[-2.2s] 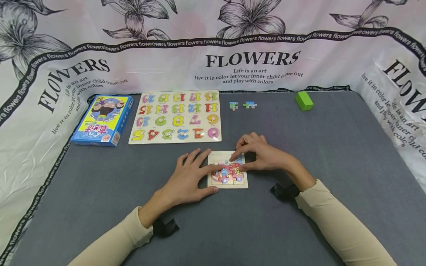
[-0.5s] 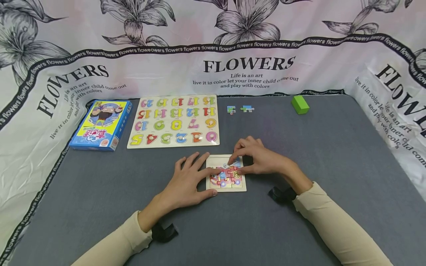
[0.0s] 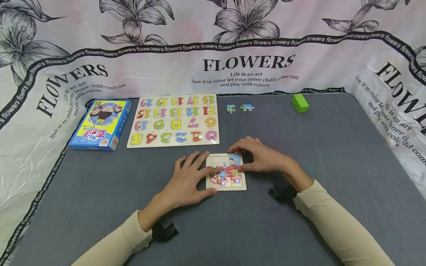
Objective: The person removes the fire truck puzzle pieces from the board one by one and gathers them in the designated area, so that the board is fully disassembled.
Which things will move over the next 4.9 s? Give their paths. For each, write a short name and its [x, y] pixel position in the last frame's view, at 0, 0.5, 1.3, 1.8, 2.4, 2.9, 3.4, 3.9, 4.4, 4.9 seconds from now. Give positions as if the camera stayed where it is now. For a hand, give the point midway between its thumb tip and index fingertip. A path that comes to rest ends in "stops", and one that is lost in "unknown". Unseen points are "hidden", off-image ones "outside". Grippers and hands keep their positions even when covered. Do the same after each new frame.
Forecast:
light blue corner puzzle piece with red tab: [236, 160] [235, 160] [236, 157] [245, 148] [260, 128] [263, 118] [264, 111] stops
right hand: [236, 162] [235, 162] [237, 158] [246, 148] [261, 128] [265, 117] [265, 111] stops

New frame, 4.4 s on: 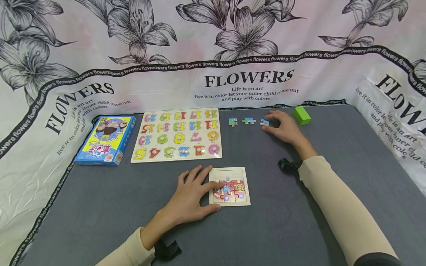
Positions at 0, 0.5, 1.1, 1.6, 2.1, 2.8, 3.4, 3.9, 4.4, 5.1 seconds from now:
right hand: [267, 123] [267, 121] [268, 120] [269, 120] [263, 119] [256, 120] [244, 133] [234, 164] [227, 178] [225, 180]

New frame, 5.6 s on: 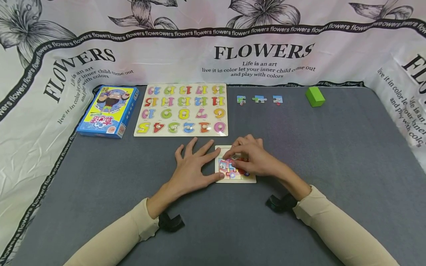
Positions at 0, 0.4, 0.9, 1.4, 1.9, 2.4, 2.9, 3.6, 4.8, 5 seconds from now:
red and white edge puzzle piece: [224, 164] [224, 164] [225, 164] [225, 164] [225, 165] [226, 164] [229, 159] [246, 129] [244, 117] [244, 117]
right hand: [231, 162] [231, 162] [231, 162] [227, 164] [227, 164] [228, 162] [230, 157] [248, 128] [246, 115] [247, 115]

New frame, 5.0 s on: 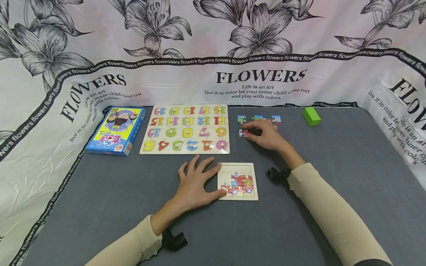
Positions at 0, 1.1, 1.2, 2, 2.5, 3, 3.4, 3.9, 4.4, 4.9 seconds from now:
right hand: [247, 131] [249, 130] [249, 130] [256, 129] [258, 135] [243, 159] [239, 171] [240, 176] stops

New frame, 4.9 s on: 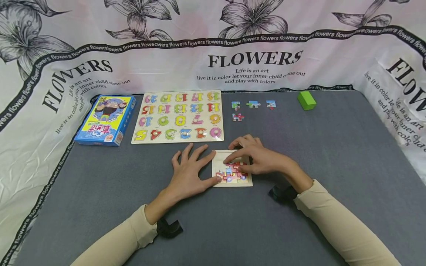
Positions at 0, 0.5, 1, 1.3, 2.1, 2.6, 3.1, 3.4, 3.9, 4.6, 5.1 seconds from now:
red and blue puzzle piece: [232, 168] [232, 168] [232, 167] [232, 167] [232, 169] [231, 169] [232, 165] [232, 160] [240, 147] [250, 133] [254, 126]
right hand: [235, 165] [235, 165] [235, 165] [234, 166] [233, 168] [233, 167] [233, 163] [235, 159] [242, 147] [253, 132] [257, 125]

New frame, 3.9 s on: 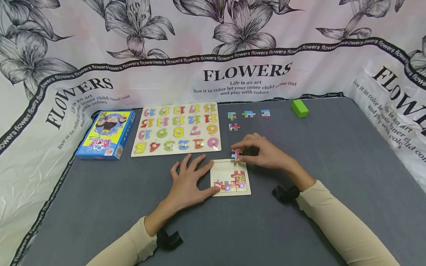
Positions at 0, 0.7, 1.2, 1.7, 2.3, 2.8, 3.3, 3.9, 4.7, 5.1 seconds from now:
red and blue puzzle piece: [236, 155] [245, 141] [249, 135] [249, 130] [249, 128] [249, 127] stops
right hand: [239, 155] [249, 140] [252, 133] [250, 129] [252, 126] [254, 126] [254, 125] [255, 123] [253, 141] [242, 162]

